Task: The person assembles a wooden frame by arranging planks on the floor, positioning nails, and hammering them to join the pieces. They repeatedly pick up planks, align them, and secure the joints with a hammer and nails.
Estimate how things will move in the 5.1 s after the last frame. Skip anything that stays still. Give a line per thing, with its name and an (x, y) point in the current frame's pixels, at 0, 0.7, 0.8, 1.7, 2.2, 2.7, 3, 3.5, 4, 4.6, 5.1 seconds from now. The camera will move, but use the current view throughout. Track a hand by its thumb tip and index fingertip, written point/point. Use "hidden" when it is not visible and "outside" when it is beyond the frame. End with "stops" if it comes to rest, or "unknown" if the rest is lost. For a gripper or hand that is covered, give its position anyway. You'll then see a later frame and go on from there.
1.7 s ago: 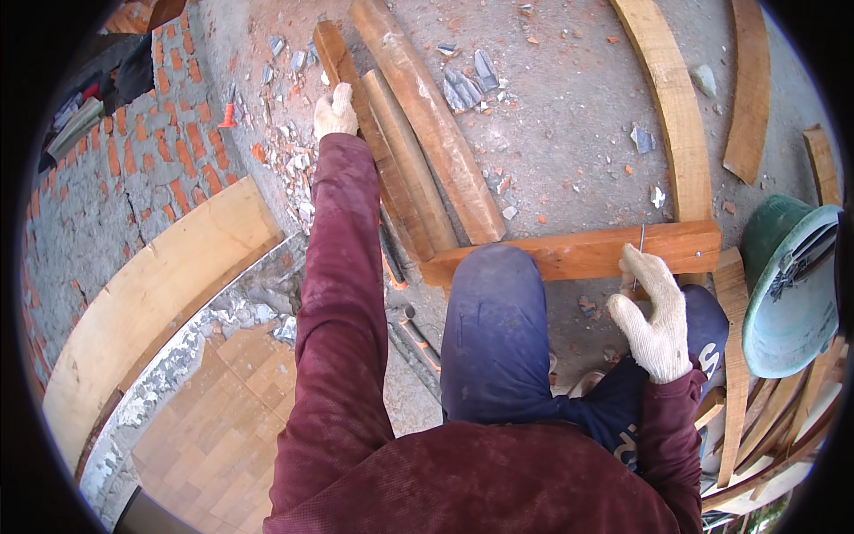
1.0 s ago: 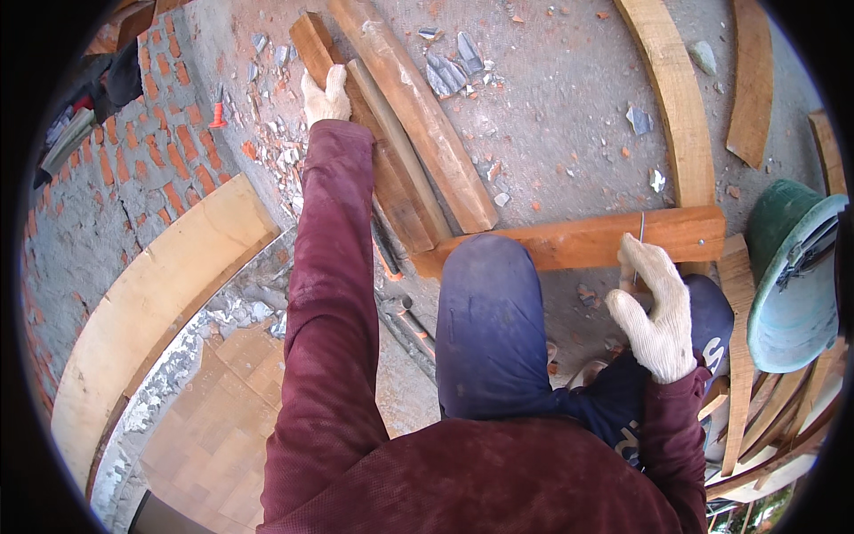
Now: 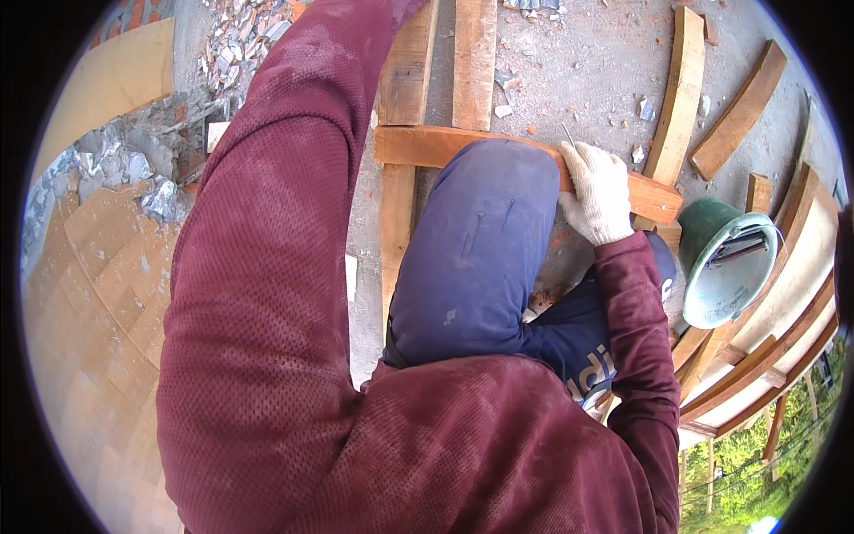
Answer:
short brown wooden plank: (406, 56) (404, 41) (413, 29) (302, 190) (271, 195) stops
hatchet hammer with dark metal handle: hidden hidden hidden hidden hidden (566, 340) (595, 342) (635, 435) (416, 174) (415, 159) (477, 156)
steel nail: (568, 135) (641, 168) (672, 237) hidden hidden hidden hidden hidden (400, 129) (390, 148) (385, 150)
left hand: outside outside outside (313, 160)/(266, 136) (477, 342)/(499, 326) (322, 118)/(329, 108) (358, 107)/(356, 97) (405, 110)/(407, 103) (409, 112)/(408, 105) (410, 117)/(413, 112) (385, 107)/(387, 92)
right hand: (563, 191)/(565, 144) (604, 216)/(630, 181) (636, 264)/(653, 238) (530, 340)/(526, 301) (513, 396)/(489, 364) (573, 337)/(578, 341) (590, 343)/(589, 345) (610, 429)/(634, 375) (445, 224)/(463, 208) (445, 214)/(468, 196) (489, 200)/(507, 193)

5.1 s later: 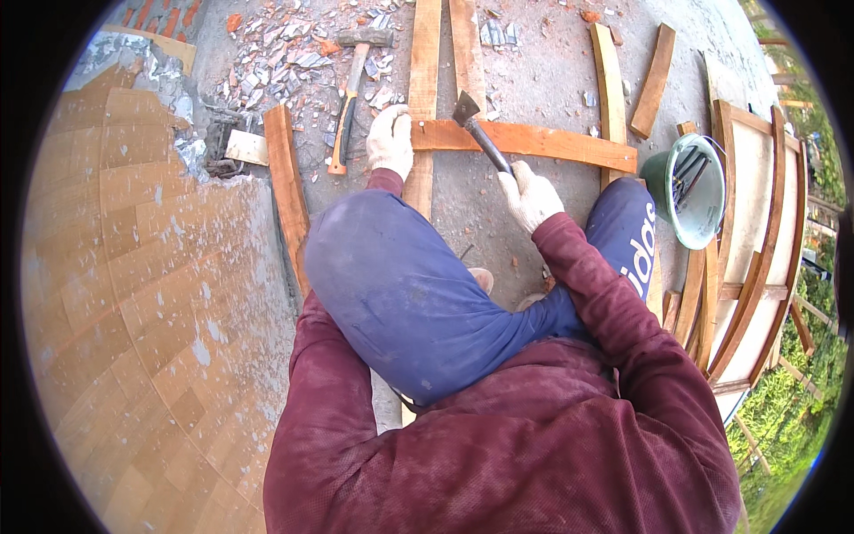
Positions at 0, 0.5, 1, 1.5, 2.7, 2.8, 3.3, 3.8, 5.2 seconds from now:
hatchet hammer with dark metal handle: (486, 142) (488, 151) (489, 144) (496, 194) (510, 196) stops
dusty pinkish wooden plank: (467, 53) (467, 53) (467, 53) (467, 53) (467, 53) (467, 53) (467, 53) (471, 54) (505, 50)
long pale wooden plank: (418, 187) (418, 187) (418, 187) (418, 187) (418, 187) (418, 187) (418, 187) (422, 170) (421, 174)
left hand: (404, 118)/(404, 108) (442, 180)/(410, 142) (439, 178)/(416, 143) (435, 174)/(415, 142) (416, 185)/(386, 155) (411, 188)/(382, 157) (431, 185)/(409, 150) stops
right hand: (500, 177)/(510, 175) (502, 187)/(513, 187) (507, 192)/(517, 185) (526, 219)/(532, 212) (661, 212)/(666, 211) (658, 214)/(665, 213) (725, 185)/(718, 190) (473, 76)/(482, 90) (433, 113)/(425, 115)

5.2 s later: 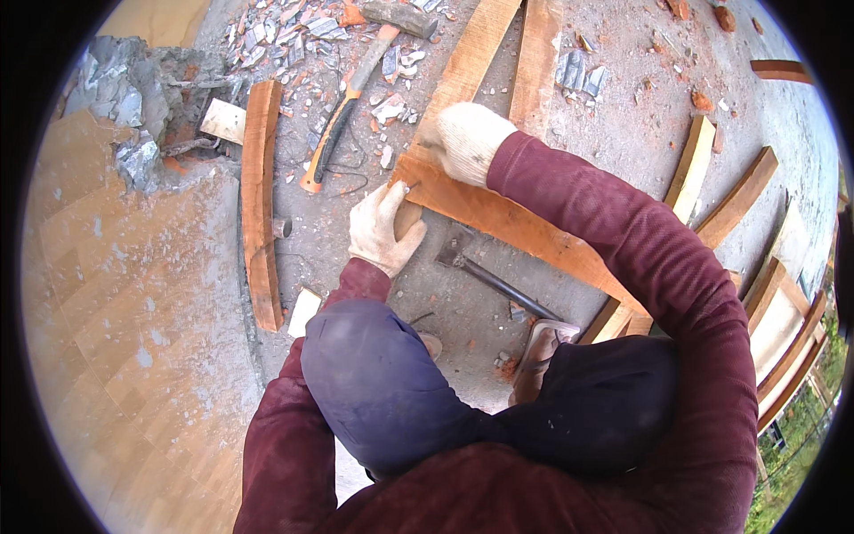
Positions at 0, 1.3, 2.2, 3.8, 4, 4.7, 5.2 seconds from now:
hatchet hammer with dark metal handle: (496, 283) (496, 283) (502, 290) (492, 168) (478, 159) (448, 46) outside
orange-brown wooden plank: (527, 230) (538, 233) (536, 235) (552, 230) stops
long pale wooden plank: (404, 220) (389, 249) stops
left hand: (419, 226)/(402, 184) (404, 240)/(392, 196) (551, 213)/(530, 210) (541, 208)/(532, 210) (540, 206)/(534, 208) (542, 207)/(533, 204) (550, 204)/(536, 202)
right hand: (445, 152)/(435, 149) (689, 393)/(686, 386) (523, 305)/(524, 291) (535, 175)/(541, 153) (523, 158)/(533, 143) (534, 129)/(520, 118) (553, 132)/(520, 138)

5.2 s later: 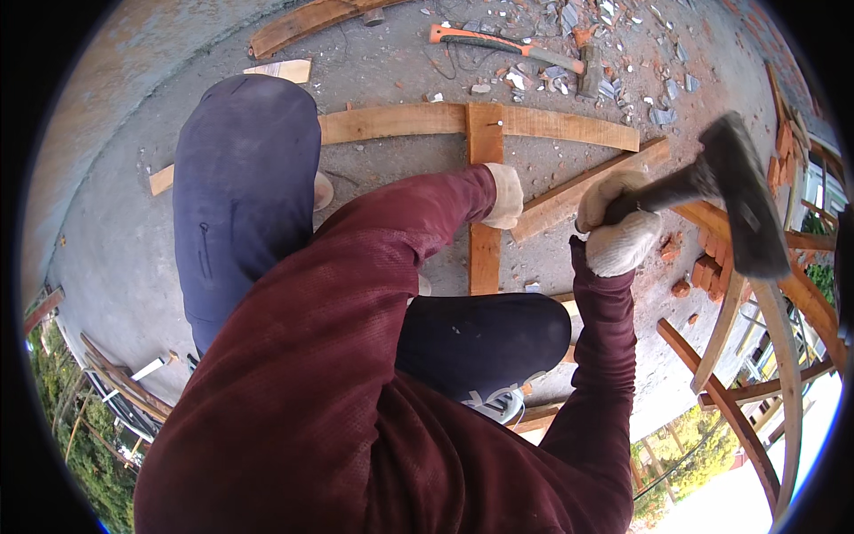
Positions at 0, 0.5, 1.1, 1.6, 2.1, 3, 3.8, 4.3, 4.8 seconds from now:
hatchet hammer with dark metal handle: (687, 187) (743, 251) (586, 173) (602, 196) (550, 175) (528, 165) (557, 186) (546, 173) (691, 322)
left hand: (501, 221)/(492, 211) (502, 220)/(494, 211) (507, 220)/(499, 212) (495, 218)/(489, 214) (503, 219)/(497, 211) (502, 216)/(495, 211) (505, 216)/(501, 209) (509, 228)/(495, 226) (510, 229)/(501, 226)
right hand: (626, 208)/(591, 189) (693, 238)/(639, 196) (599, 213)/(576, 200) (562, 220)/(562, 212) (523, 202)/(518, 200) (541, 200)/(549, 200) (553, 216)/(559, 210) (541, 207)/(544, 201) (617, 258)/(593, 221)

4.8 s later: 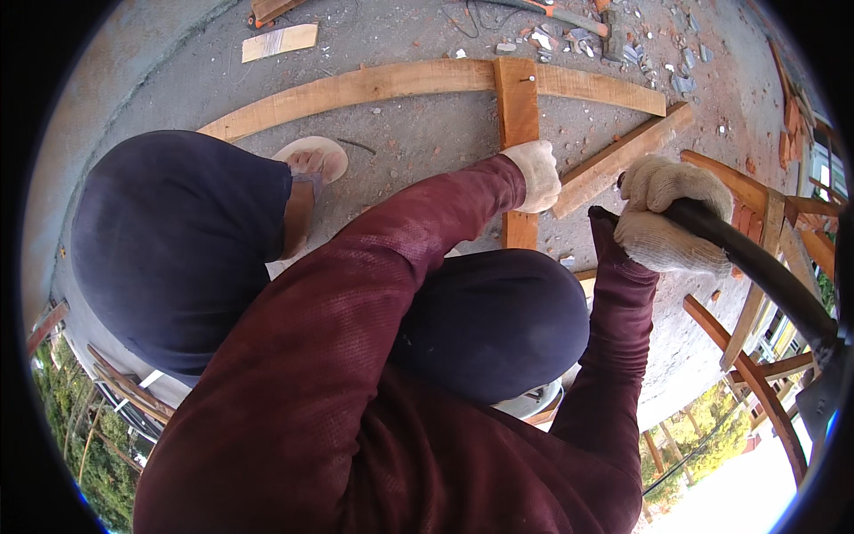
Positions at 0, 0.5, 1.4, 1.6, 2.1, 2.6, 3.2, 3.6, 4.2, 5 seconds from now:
hatchet hammer with dark metal handle: (761, 274) (573, 126) (566, 122) (793, 249) (582, 126) (569, 122) (797, 263) (603, 117) (590, 124) (599, 132)
right hand: (681, 209)/(649, 172) (579, 162)/(584, 165) (578, 161)/(581, 170) (742, 209)/(694, 179) (581, 168)/(585, 169) (602, 167)/(597, 173) (750, 234)/(712, 186) (593, 166)/(592, 170) (625, 171)/(606, 182) (596, 188)/(594, 189)

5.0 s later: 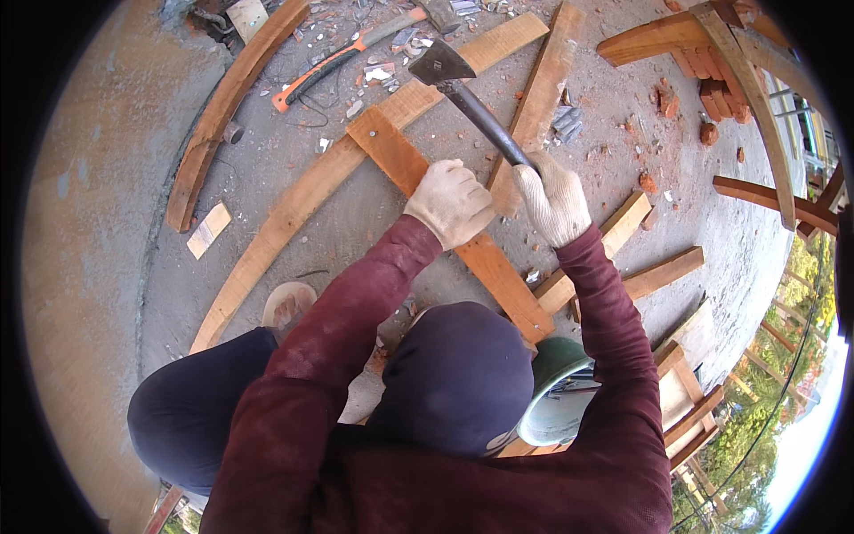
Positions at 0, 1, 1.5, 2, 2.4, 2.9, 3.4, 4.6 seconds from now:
hatchet hammer with dark metal handle: (480, 115) (414, 226) (394, 246) (420, 243) (460, 146) (439, 106) (476, 103) outside
long pale wooden plank: (314, 187) (331, 171) (330, 167) (328, 173) (293, 212) stops
left hand: (487, 214)/(480, 205) (349, 128)/(346, 122) (351, 128)/(345, 122) (361, 127)/(354, 118) (488, 257)/(490, 225) (503, 249)/(506, 218) stops
right hand: (516, 173)/(522, 170) (447, 310)/(451, 256) (448, 306)/(446, 257) (453, 298)/(460, 268) (489, 200)/(507, 192) (479, 150)/(495, 143) (495, 161)/(515, 154) (555, 94)/(493, 103)

